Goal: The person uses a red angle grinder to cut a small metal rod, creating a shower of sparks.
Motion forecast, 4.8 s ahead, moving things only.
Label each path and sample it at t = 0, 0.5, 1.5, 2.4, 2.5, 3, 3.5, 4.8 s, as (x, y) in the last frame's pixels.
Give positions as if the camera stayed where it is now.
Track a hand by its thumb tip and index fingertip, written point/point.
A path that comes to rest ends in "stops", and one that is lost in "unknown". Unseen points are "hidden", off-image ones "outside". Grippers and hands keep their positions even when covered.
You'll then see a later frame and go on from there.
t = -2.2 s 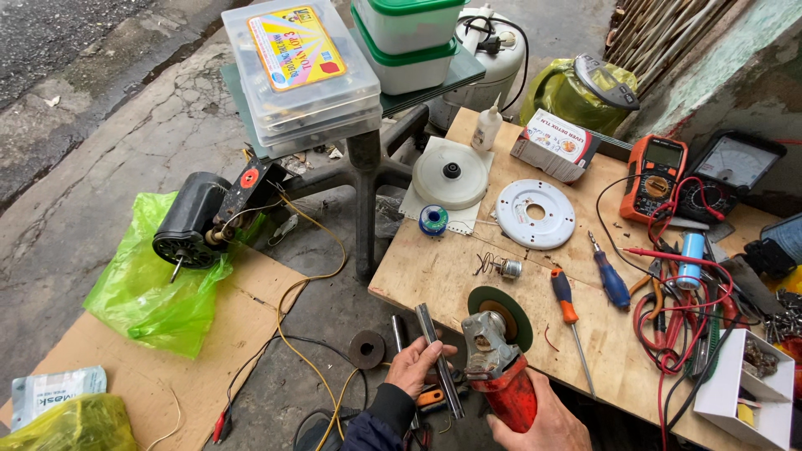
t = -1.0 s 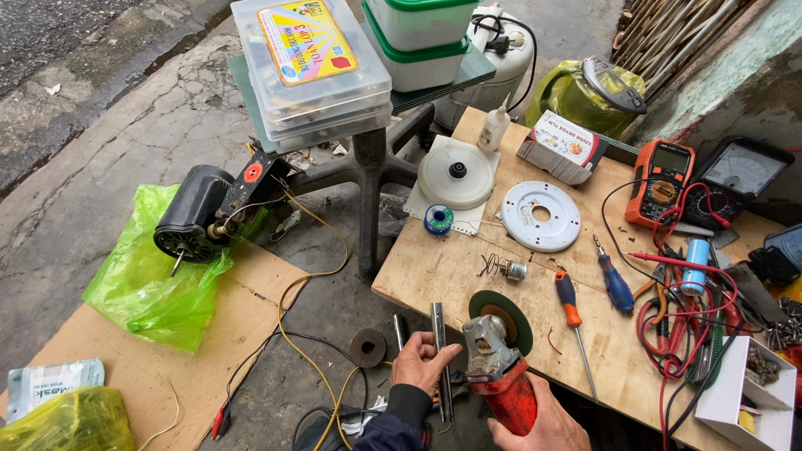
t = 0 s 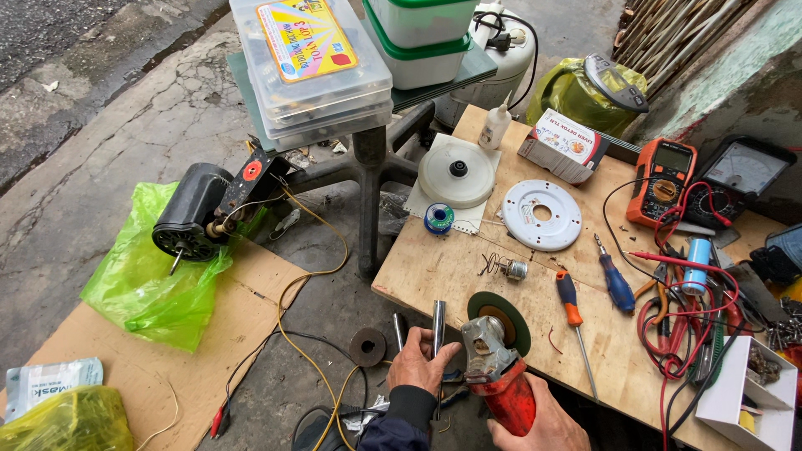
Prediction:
red angle grinder: (501, 380) (495, 381) (490, 398) stops
short shiny metal tube: (437, 355) (430, 335) (430, 340) stops
left hand: (458, 345)/(434, 342) (443, 339)/(432, 333) (432, 347)/(430, 330) stops
right hand: (491, 427)/(520, 372) (485, 422)/(512, 369) (485, 426)/(481, 384) (484, 424)/(477, 389) (483, 426)/(479, 388) (487, 431)/(481, 390) (488, 430)/(485, 393) (490, 434)/(486, 396)

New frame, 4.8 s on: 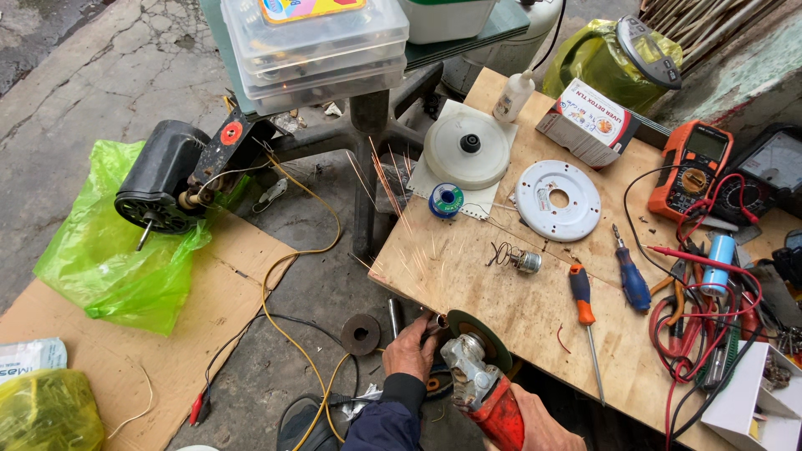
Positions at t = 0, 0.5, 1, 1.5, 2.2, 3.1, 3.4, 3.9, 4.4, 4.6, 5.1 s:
red angle grinder: (489, 397) (489, 398) (487, 398) (487, 397) (509, 388) (524, 382) (520, 380) (514, 379) (502, 395) (492, 399) (480, 400)
short shiny metal tube: (430, 332) (430, 332) (430, 333) (429, 333) (433, 330) (440, 357) (436, 355) (424, 321) (426, 327) stops
left hand: (432, 338)/(432, 314) (432, 340)/(430, 317) (433, 339)/(430, 315) (431, 340)/(430, 316) (433, 340)/(431, 320) (450, 340)/(453, 342) (448, 333)/(449, 345) (420, 324)/(432, 336) (436, 333)/(430, 323) (431, 331)/(425, 321) (429, 334)/(426, 318)
right hand: (487, 430)/(484, 388) (487, 425)/(487, 390) (481, 423)/(480, 385) (480, 423)/(479, 385) (474, 377)/(481, 346) (508, 432)/(544, 378) (506, 430)/(540, 373) (502, 429)/(532, 368) (499, 438)/(518, 382) (469, 384)/(471, 346) (497, 445)/(507, 440)

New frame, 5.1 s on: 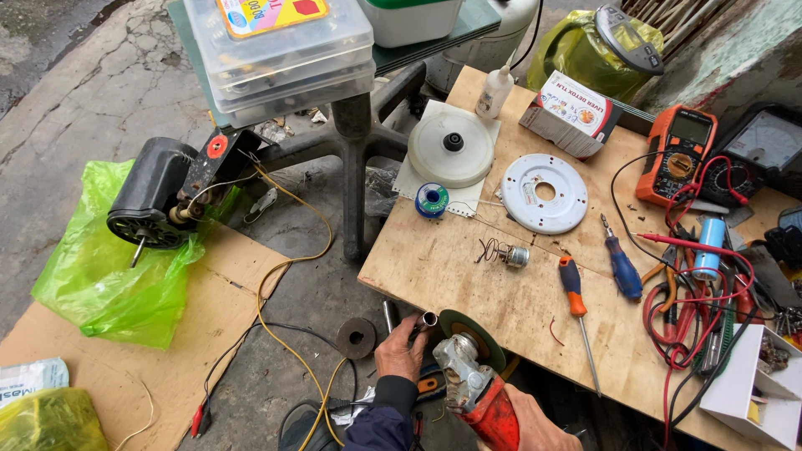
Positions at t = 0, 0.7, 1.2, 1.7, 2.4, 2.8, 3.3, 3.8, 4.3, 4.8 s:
red angle grinder: (481, 396) (477, 396) (477, 397) (478, 396) (478, 397) (480, 397) (478, 396) (479, 395) (499, 393) (532, 380)
short shiny metal tube: (420, 331) (419, 332) (420, 332) (421, 332) (422, 332) (421, 332) (421, 332) (424, 332) (425, 331) (441, 368)
left hand: (424, 332)/(420, 317) (423, 333)/(420, 317) (426, 332)/(421, 319) (423, 333)/(421, 317) (425, 334)/(422, 318) (424, 333)/(422, 316) (425, 333)/(423, 317) (427, 335)/(425, 319) (435, 339)/(428, 330) (444, 350)/(443, 337)
right hand: (500, 439)/(510, 434) (478, 428)/(471, 383) (478, 425)/(474, 386) (478, 426)/(471, 387) (479, 423)/(469, 386) (499, 433)/(494, 426) (479, 425)/(472, 389) (476, 421)/(473, 389) (494, 429)/(500, 379) (509, 432)/(552, 376)

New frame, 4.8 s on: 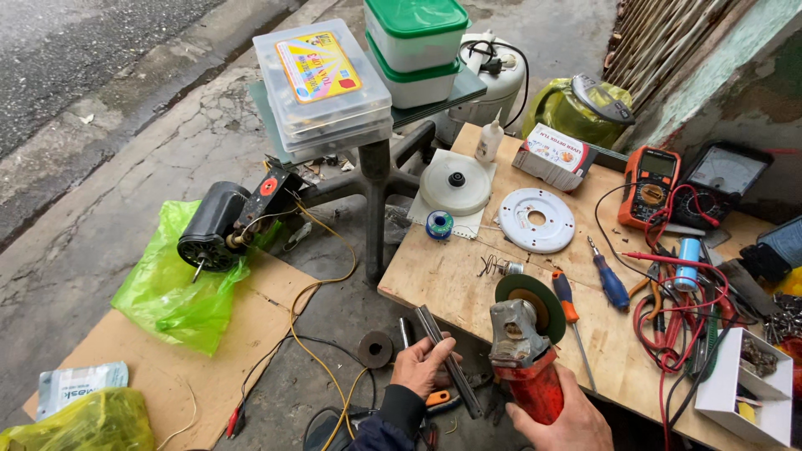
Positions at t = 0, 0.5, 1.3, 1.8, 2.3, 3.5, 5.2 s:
red angle grinder: (526, 366) (514, 367) (487, 379) (482, 373) (480, 375) (477, 387) (589, 363)
short shiny metal tube: (449, 361) (448, 370) (432, 333) (438, 341) (432, 336) (433, 341) (422, 404)
left hand: (450, 342)/(450, 337) (458, 351)/(452, 357) (441, 340)/(437, 329) (446, 339)/(450, 333) (438, 341)/(433, 330) (433, 344)/(432, 332) outside/(548, 432)
right hand: (507, 409)/(544, 364) (498, 413)/(534, 365) (479, 424)/(504, 368) (476, 417)/(501, 363) (472, 413)/(492, 363) (468, 417)/(492, 371) (567, 367)/(566, 362)

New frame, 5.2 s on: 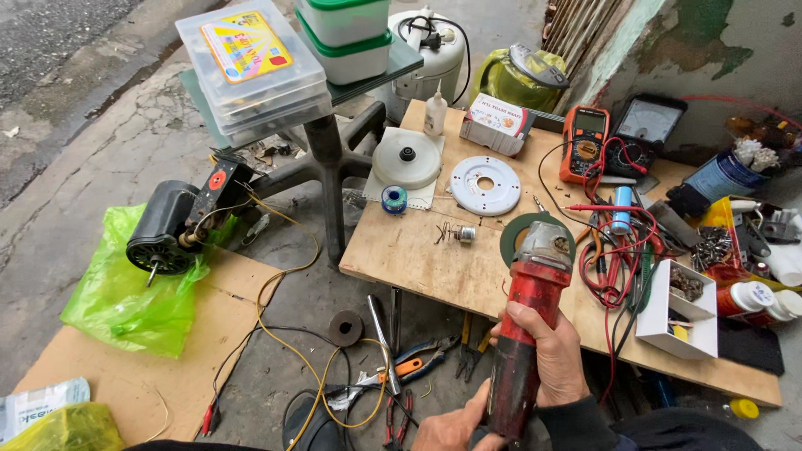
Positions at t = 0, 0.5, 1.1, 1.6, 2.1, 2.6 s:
red angle grinder: (531, 301) (518, 300) (508, 295) (619, 214) outside (739, 390)
left hand: (509, 435)/(502, 369) (494, 408)/(488, 377) (511, 423)/(518, 386) (602, 328)/(546, 274) (700, 351)/(668, 279) (523, 327)/(507, 323)
right hand: (512, 307)/(513, 304) (496, 308)/(500, 308) (494, 311)/(490, 304) (562, 237)/(603, 216) (746, 212)/(794, 211) (683, 404)/(718, 374)

